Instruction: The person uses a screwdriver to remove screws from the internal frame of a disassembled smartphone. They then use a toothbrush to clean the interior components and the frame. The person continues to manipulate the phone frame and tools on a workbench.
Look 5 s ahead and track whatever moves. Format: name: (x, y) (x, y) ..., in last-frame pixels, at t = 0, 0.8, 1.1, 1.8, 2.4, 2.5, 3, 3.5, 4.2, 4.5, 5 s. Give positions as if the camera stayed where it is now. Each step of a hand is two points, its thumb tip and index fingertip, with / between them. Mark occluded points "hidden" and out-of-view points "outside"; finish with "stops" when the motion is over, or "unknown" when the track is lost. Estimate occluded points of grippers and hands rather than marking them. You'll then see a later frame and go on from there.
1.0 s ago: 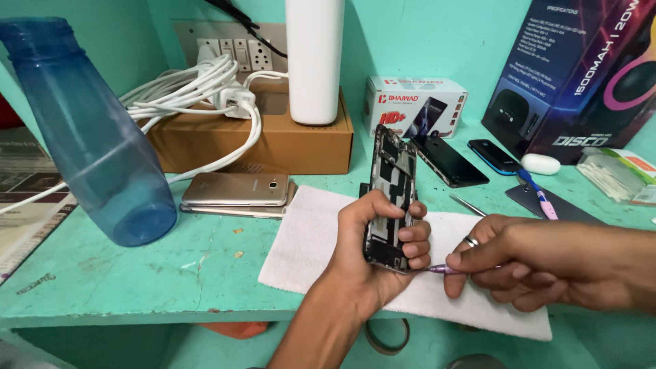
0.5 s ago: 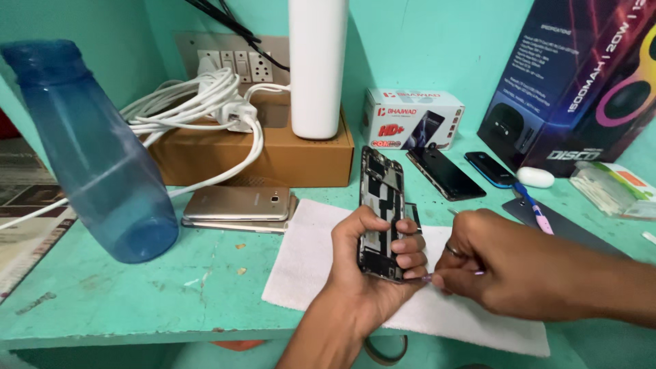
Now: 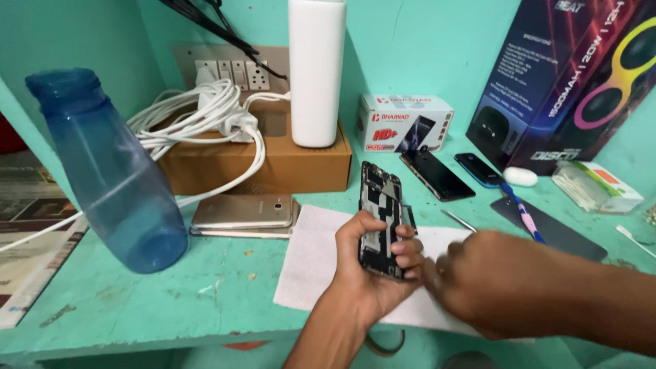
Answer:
small purple screwdriver: (426, 273) (422, 272) (424, 271) (430, 270) (440, 267) (446, 257) (440, 263) (426, 277) (429, 274) (428, 275) (417, 284)
left hand: (378, 221)/(396, 234) (374, 219)/(391, 229) (373, 219)/(391, 228) (371, 203)/(388, 233) (345, 189)/(385, 228) (341, 192)/(380, 233) (344, 193)/(380, 240) (343, 192)/(378, 239) (342, 191)/(377, 240) (351, 189)/(379, 241) (342, 193)/(374, 244)
right hand: (461, 289)/(462, 273) (425, 270)/(445, 281) (466, 287)/(452, 269) (436, 271)/(451, 288) (449, 270)/(451, 274) (428, 264)/(426, 267) (430, 266)/(448, 259) (434, 269)/(457, 264) (427, 269)/(457, 282) (426, 271)/(454, 257) (466, 321)/(459, 306)

